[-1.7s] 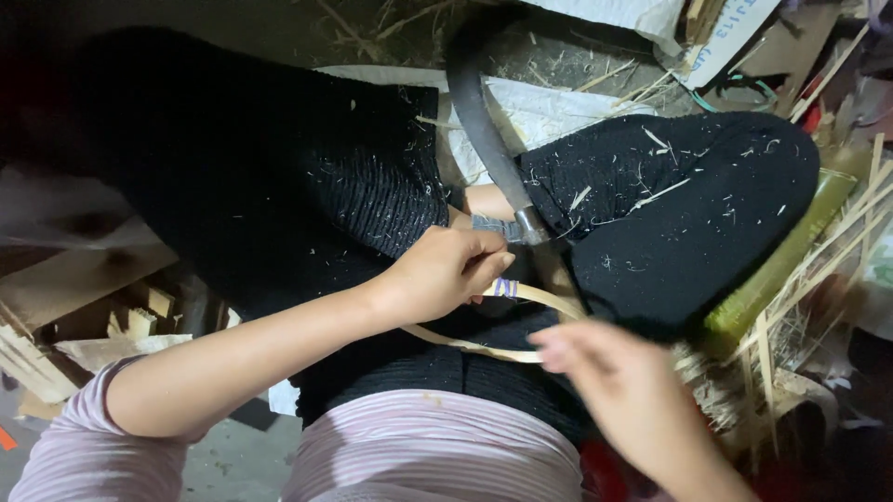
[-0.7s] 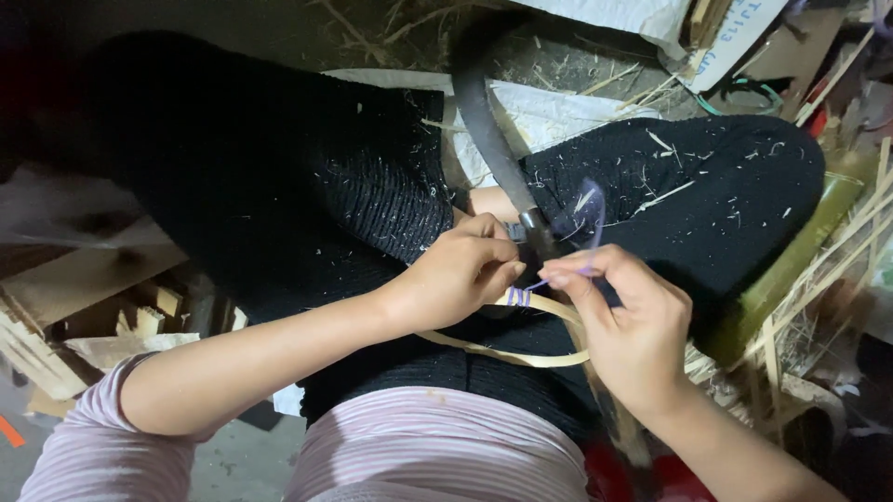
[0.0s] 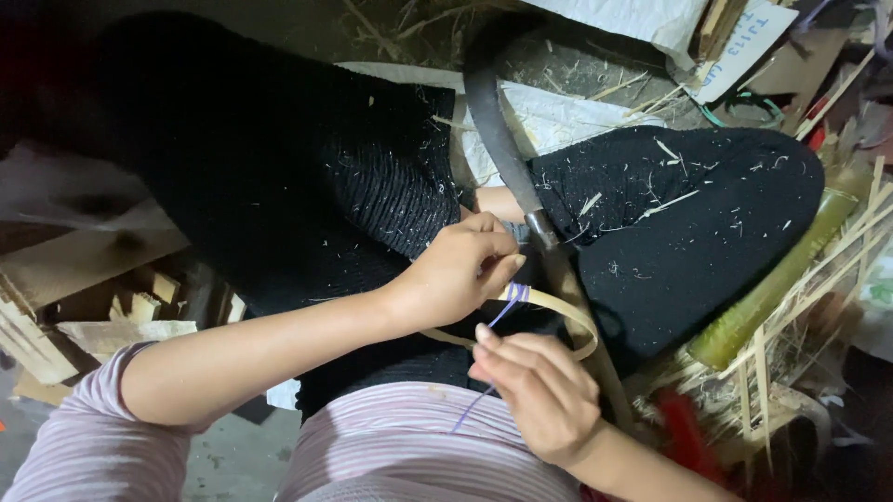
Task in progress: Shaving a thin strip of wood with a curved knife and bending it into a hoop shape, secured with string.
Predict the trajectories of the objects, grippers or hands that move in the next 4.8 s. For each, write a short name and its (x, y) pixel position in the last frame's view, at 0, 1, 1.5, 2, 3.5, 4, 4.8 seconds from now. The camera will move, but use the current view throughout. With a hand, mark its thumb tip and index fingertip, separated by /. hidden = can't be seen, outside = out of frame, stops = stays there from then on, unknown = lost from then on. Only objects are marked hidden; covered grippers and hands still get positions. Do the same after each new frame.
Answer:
purple string: (500, 315) (519, 299) (515, 294) (518, 287) (508, 291) (524, 309) (522, 304)
left hand: (511, 265)/(512, 266) (527, 273)/(502, 298) (523, 262)/(504, 285) (526, 250)/(516, 265) (508, 304)/(498, 302) (523, 315)/(519, 305) (519, 330)/(516, 327)
right hand: (468, 365)/(476, 350) (506, 375)/(498, 345) (519, 283)/(505, 312) (520, 282)/(515, 293) (520, 256)/(518, 259) (518, 264)/(515, 260) (522, 278)/(516, 286)

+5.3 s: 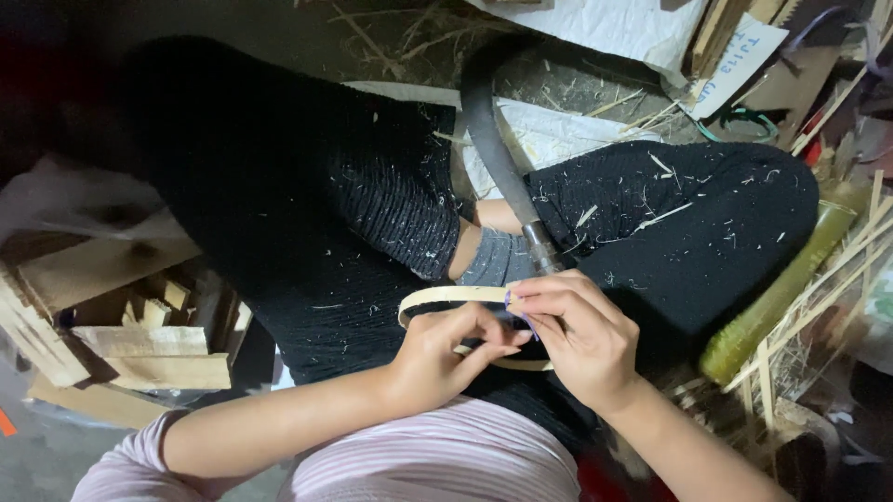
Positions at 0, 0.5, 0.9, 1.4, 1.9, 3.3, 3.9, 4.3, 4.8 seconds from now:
thin wooden strip hoop: (486, 323) (490, 320) (489, 316) (490, 236) (469, 245) (465, 228) (462, 242) (457, 243) (449, 245)
purple string: (516, 308) (519, 304) (507, 300) (514, 240) (511, 251) (520, 223) (526, 247) (512, 251) (489, 256)
left hand: (509, 346)/(495, 345) (492, 378)/(514, 360) (485, 269)/(488, 276) (489, 240)/(493, 235) (478, 196)/(490, 255) (509, 258)/(501, 250) (513, 232)/(490, 228) (505, 241)/(481, 233) (475, 227)/(461, 220)
right hand: (520, 311)/(521, 304) (518, 302)/(527, 302) (516, 296)/(525, 301) (509, 209)/(515, 223) (508, 235)/(510, 239) (503, 214)/(522, 229) (503, 236)/(511, 248) (495, 249)/(500, 255) (475, 245)/(483, 251)

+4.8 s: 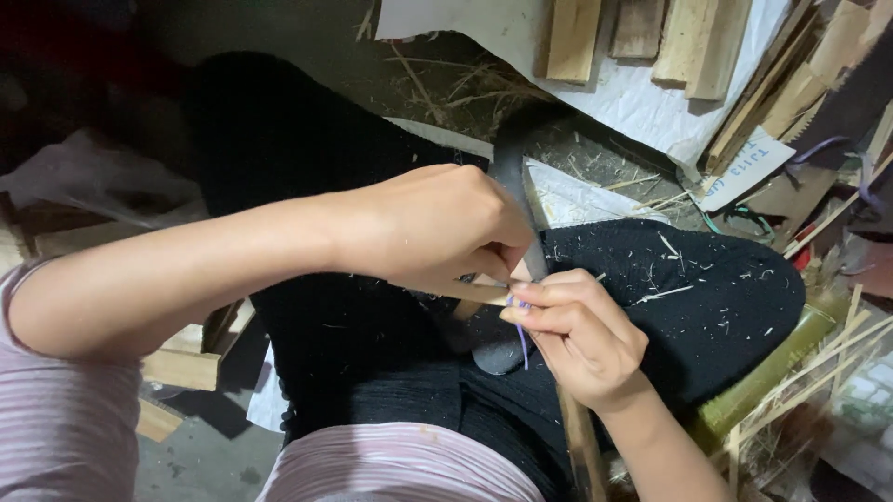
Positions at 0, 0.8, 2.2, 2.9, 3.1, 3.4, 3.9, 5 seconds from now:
thin wooden strip hoop: (483, 293) (498, 278) (489, 267) (496, 281) (497, 285) (507, 303) (500, 300) (501, 277)
purple string: (518, 308) (530, 257) (510, 265) (514, 285) (513, 289) (518, 314) (513, 306) (507, 273)
left hand: (508, 280)/(495, 272) (519, 289)/(523, 271) (492, 300)/(484, 297) (489, 279)/(500, 265) (491, 280)/(518, 256) (497, 303)/(520, 277) (494, 303)/(511, 284) (483, 262)/(500, 245)
right hand: (507, 297)/(513, 303) (526, 282)/(536, 282) (489, 280)/(493, 280) (515, 296)/(500, 298) (510, 304)/(496, 301) (514, 329)/(515, 331) (508, 321)/(513, 324) (529, 309)/(528, 307)

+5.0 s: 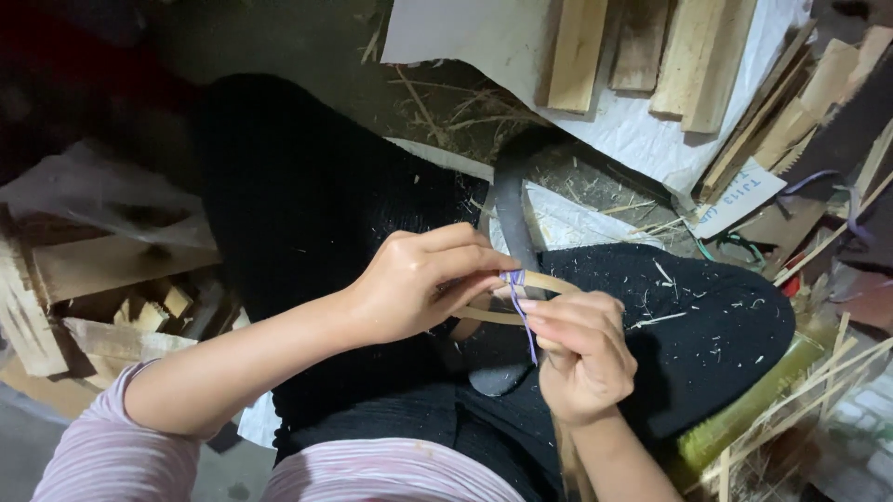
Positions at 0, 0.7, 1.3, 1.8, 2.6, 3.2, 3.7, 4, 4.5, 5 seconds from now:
thin wooden strip hoop: (511, 297) (515, 301) (512, 305) (520, 306) (514, 315) (517, 305) (522, 301) (525, 300) (520, 291) (503, 292)
purple string: (516, 293) (523, 293) (518, 305) (519, 312) (529, 314) (522, 310) (518, 303) (516, 303) (514, 294) (500, 284)
left hand: (493, 281)/(510, 266) (498, 291)/(512, 270) (493, 295)/(507, 282) (502, 307)/(515, 293) (511, 315)/(520, 302) (502, 310)/(514, 293) (502, 304)/(514, 286) (502, 300)/(509, 295) (500, 297)/(493, 262) (491, 285)/(493, 286)
right hand: (537, 329)/(536, 327) (517, 329)/(515, 334) (513, 337)/(504, 348) (515, 335)/(520, 327) (569, 317)/(562, 326) (527, 351)/(530, 346) (523, 328)/(519, 322) (502, 292)/(503, 295) (488, 278)/(503, 269) (502, 307)/(518, 294)

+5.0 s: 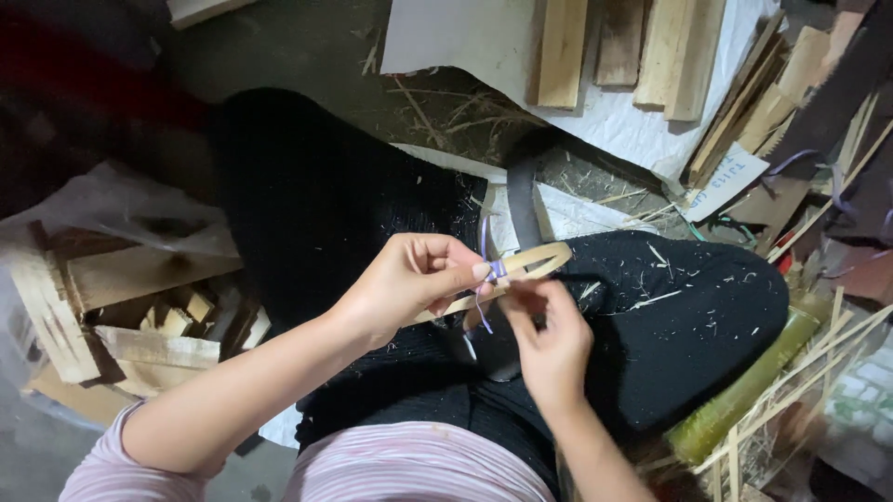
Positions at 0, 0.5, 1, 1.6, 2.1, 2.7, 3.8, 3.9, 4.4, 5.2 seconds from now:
thin wooden strip hoop: (495, 280) (493, 317) (500, 334) (507, 340) (503, 338) (504, 339) (531, 366) (533, 367) (537, 337) (516, 373)
purple string: (493, 275) (491, 295) (497, 334) (495, 342) (494, 351) (490, 351) (501, 309) (506, 311) (523, 340) (527, 345)
left hand: (483, 274)/(485, 276) (487, 290)/(489, 288) (498, 333)/(493, 334) (495, 341)/(491, 344) (479, 328)/(478, 361) (473, 322)/(467, 351) (493, 297)/(495, 321) (495, 297)/(493, 323) (508, 320)/(494, 335) (521, 370)/(500, 369)
right hand: (496, 298)/(510, 284) (487, 327)/(499, 328) (519, 352)/(518, 358) (518, 354)/(516, 360) (525, 353)/(520, 362) (512, 367)/(518, 368) (525, 304)/(523, 314) (537, 309)/(532, 321) (555, 361)/(565, 358) (523, 329)/(548, 317)

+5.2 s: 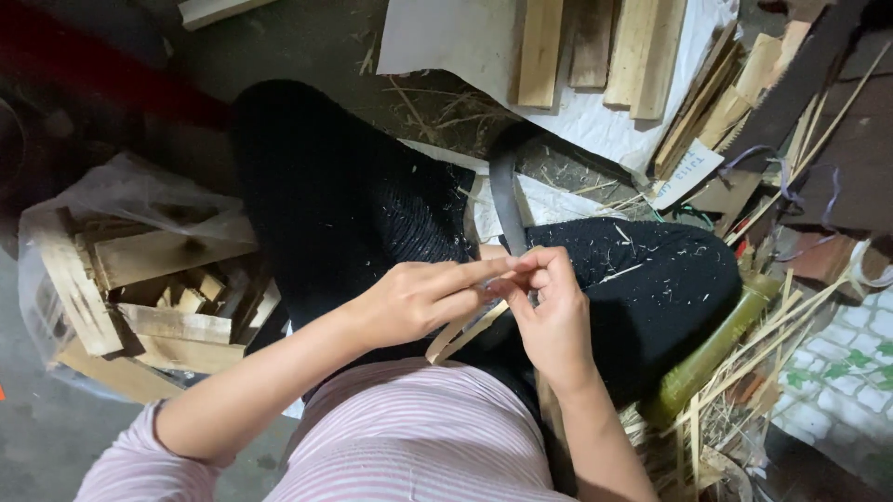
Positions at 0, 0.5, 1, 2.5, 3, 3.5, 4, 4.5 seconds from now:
purple string: (495, 286) (483, 271) (480, 269) (473, 282) (489, 302) (516, 312) (515, 320) (518, 310)
left hand: (487, 296)/(471, 300) (481, 290)/(469, 267) (469, 291)/(469, 283) (448, 279)/(443, 280) (466, 301)/(468, 307) (514, 294)/(502, 318) (493, 295)/(491, 313) (493, 286)/(489, 304)
right hand: (494, 279)/(514, 268) (475, 284)/(490, 273) (490, 281)/(502, 252) (497, 292)/(491, 302) (523, 310)/(517, 326) (544, 316)/(534, 339) (543, 324)/(536, 329) (524, 317)/(526, 316)

